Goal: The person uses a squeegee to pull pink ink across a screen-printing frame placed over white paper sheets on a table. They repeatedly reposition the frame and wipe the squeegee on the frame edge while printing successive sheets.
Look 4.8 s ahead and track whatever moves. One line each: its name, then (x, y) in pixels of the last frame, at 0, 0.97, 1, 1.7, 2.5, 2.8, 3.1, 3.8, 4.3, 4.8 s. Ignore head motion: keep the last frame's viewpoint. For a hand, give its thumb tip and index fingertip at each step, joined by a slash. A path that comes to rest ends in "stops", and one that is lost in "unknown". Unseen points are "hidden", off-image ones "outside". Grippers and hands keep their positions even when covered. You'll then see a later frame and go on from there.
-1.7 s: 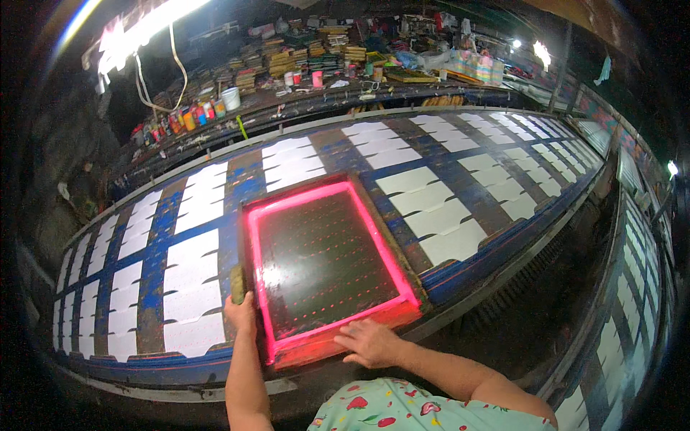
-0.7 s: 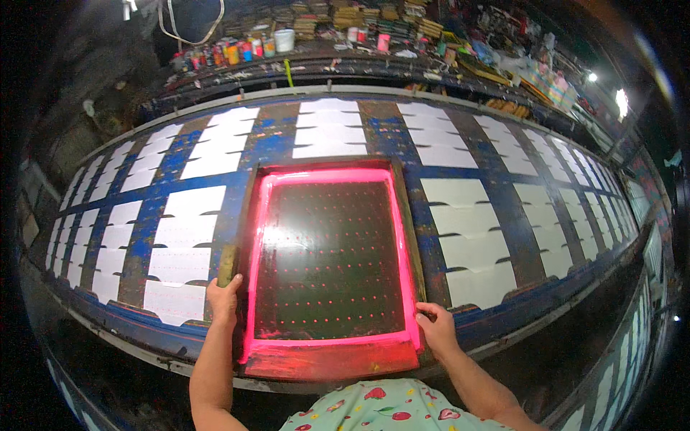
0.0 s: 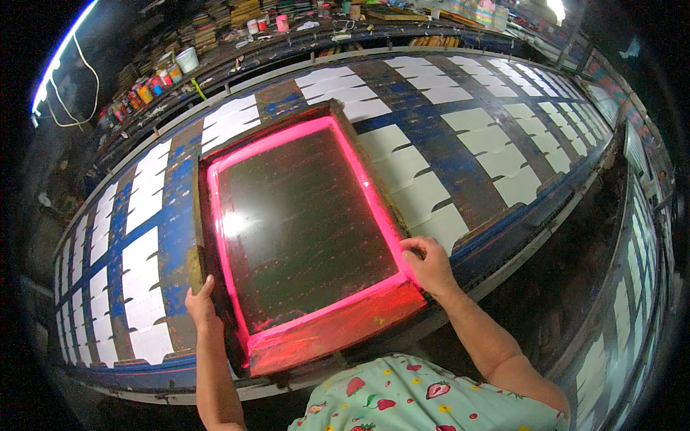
wooden screen-printing frame with pink ink: (302, 228) (395, 197) (395, 198) stops
red ink-stained wooden squeegee: (339, 331) (439, 289) (440, 288) (441, 269) (403, 196) (374, 147) (361, 129) (386, 168) (437, 263) (450, 285)
left hand: (211, 276)/(204, 275) (324, 247)/(309, 248) (323, 247)/(309, 248) (325, 238)/(306, 248) (315, 250)/(300, 246) (313, 257)/(297, 253) (311, 261)/(296, 257) (311, 255)/(299, 251) (315, 244)/(300, 242) (322, 244)/(301, 244)
right hand: (404, 254)/(403, 245) (485, 228)/(484, 216) (485, 230)/(485, 217) (457, 268)/(440, 263) (416, 196)/(398, 189) (382, 148)/(368, 144) (370, 131)/(357, 127) (397, 166)/(382, 165) (447, 262)/(432, 258) (451, 302)/(447, 284)

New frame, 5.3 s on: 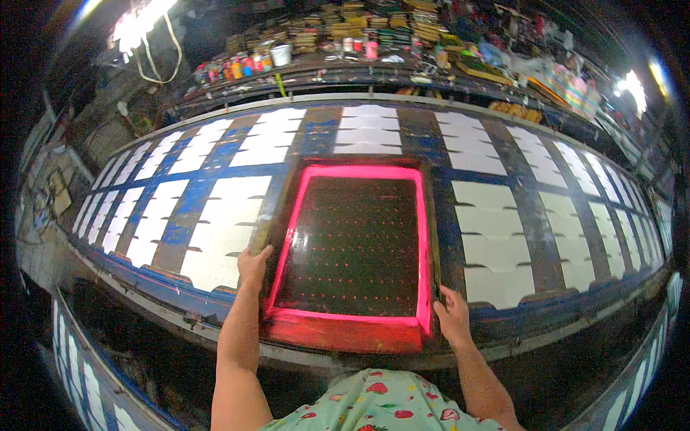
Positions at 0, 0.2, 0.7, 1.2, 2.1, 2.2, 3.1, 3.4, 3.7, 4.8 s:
wooden screen-printing frame with pink ink: (354, 246) (354, 246) (357, 242) (418, 237) (490, 245) (491, 244) (489, 249) stops
red ink-stained wooden squeegee: (343, 335) (343, 336) (342, 337) (419, 331) (493, 331) (494, 330) (508, 319) (505, 323) (498, 265) (482, 193)
left hand: (268, 248)/(258, 247) (270, 250)/(262, 250) (269, 252)/(264, 249) (321, 242)/(310, 237) (422, 259)/(409, 255) (420, 259)/(407, 257) (422, 252)/(408, 245) (423, 253)/(408, 248) (422, 256)/(408, 251) (410, 264)/(398, 264)
right hand: (434, 302)/(439, 289) (432, 305)/(437, 292) (439, 300)/(439, 293) (494, 280)/(494, 276) (544, 289)/(543, 286) (543, 293)/(545, 285) (519, 322)/(508, 314) (517, 327)/(506, 315) (508, 268)/(497, 258) (489, 195)/(479, 189)

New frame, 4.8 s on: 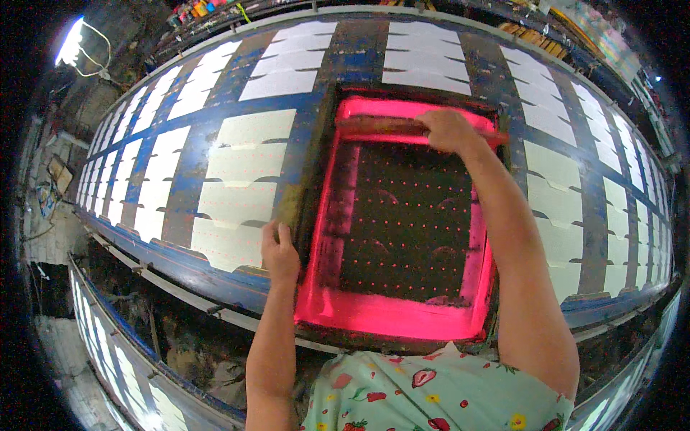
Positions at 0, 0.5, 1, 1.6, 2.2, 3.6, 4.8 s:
wooden screen-printing frame with pink ink: (408, 210) (408, 210) (408, 210) (410, 213) (414, 214) (543, 230) (543, 232)
red ink-stained wooden squeegee: (420, 129) (413, 263) (392, 325) (389, 319) (390, 327) (536, 330) (547, 324)
left hand: (284, 224)/(279, 220) (302, 212)/(288, 206) (315, 213)/(294, 205) (293, 209)/(277, 208) (294, 217)/(286, 212) (477, 245)/(458, 238) (488, 237)/(470, 224)
right hand: (430, 134)/(419, 124) (422, 267)/(408, 253) (386, 338)/(395, 317) (480, 314)/(489, 302) (483, 298)/(486, 285) (584, 293)/(583, 289) (557, 330)/(551, 318)

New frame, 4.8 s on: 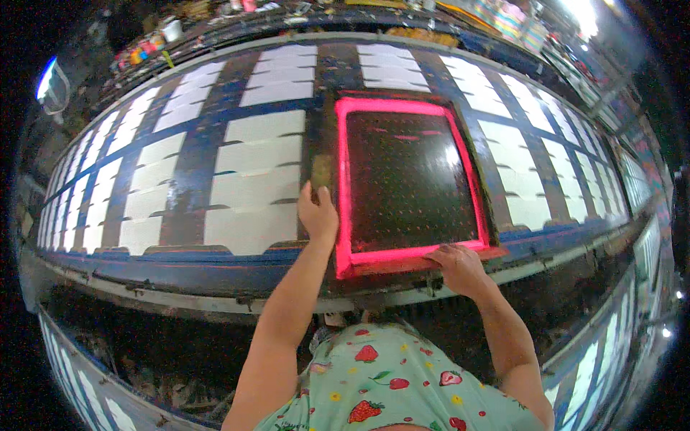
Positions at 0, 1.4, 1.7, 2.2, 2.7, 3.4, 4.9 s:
wooden screen-printing frame with pink ink: (408, 181) (408, 181) (408, 181) (408, 181) (408, 181) (409, 180) (503, 173)
red ink-stained wooden squeegee: (427, 262) (399, 103) (406, 118) (423, 219) (430, 265) (426, 267) (527, 248)
left hand: (322, 188)/(308, 183) (309, 204)/(296, 200) (310, 201)/(299, 195) (319, 190)/(302, 184) (325, 190)/(308, 184) (310, 191)/(294, 195) (455, 180)/(439, 179)
right hand: (445, 267)/(429, 254) (404, 106)/(393, 100) (410, 124)/(398, 118) (433, 219)/(418, 212) (418, 282)/(420, 261) (482, 233)/(485, 217) (547, 214)/(546, 210)

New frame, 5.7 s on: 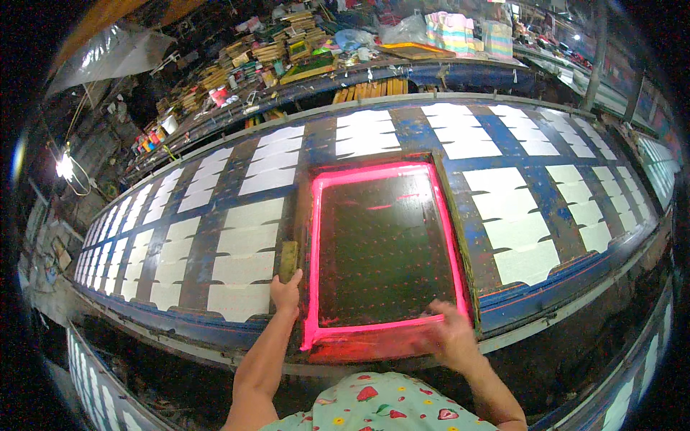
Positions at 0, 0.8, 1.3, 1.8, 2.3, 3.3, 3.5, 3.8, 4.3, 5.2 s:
wooden screen-printing frame with pink ink: (383, 252) (384, 254) (384, 254) (384, 254) (384, 254) (384, 254) (384, 254) (384, 254) (385, 256) (417, 238)
red ink-stained wooden squeegee: (386, 343) (392, 338) (383, 271) (376, 181) (377, 178) (387, 335) (387, 342) (389, 342) (385, 345) (431, 333)
left hand: (299, 271)/(291, 270) (299, 267)/(291, 263) (296, 272)/(288, 267) (291, 280)/(285, 275) (289, 281)/(284, 276) (304, 266)/(295, 266) (305, 268)/(296, 268) (298, 270)/(288, 269) (295, 271)/(282, 271) (319, 258)/(311, 256)
right hand: (432, 338)/(428, 318) (404, 347)/(392, 331) (390, 276)/(378, 265) (380, 185)/(372, 181) (383, 180)/(372, 174) (386, 342)/(381, 329) (374, 357)/(377, 338) (411, 352)/(410, 336) (461, 297)/(464, 282) (499, 271)/(499, 263)

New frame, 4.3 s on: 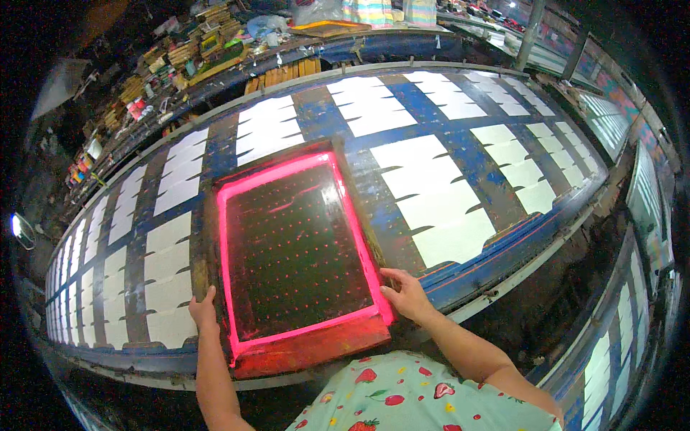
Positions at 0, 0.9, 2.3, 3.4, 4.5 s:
wooden screen-printing frame with pink ink: (296, 254) (323, 232) (432, 205) stops
red ink-stained wooden squeegee: (313, 348) (352, 333) (476, 280) (472, 276) (405, 140)
left hand: (213, 286)/(204, 287) (228, 270)/(222, 269) (365, 240)/(353, 244) (560, 420)/(568, 411) (521, 326)/(522, 320)
right hand: (381, 288)/(383, 271) (418, 256)/(418, 246) (495, 283)/(486, 275) (491, 277)/(473, 267) (412, 141)/(399, 137)

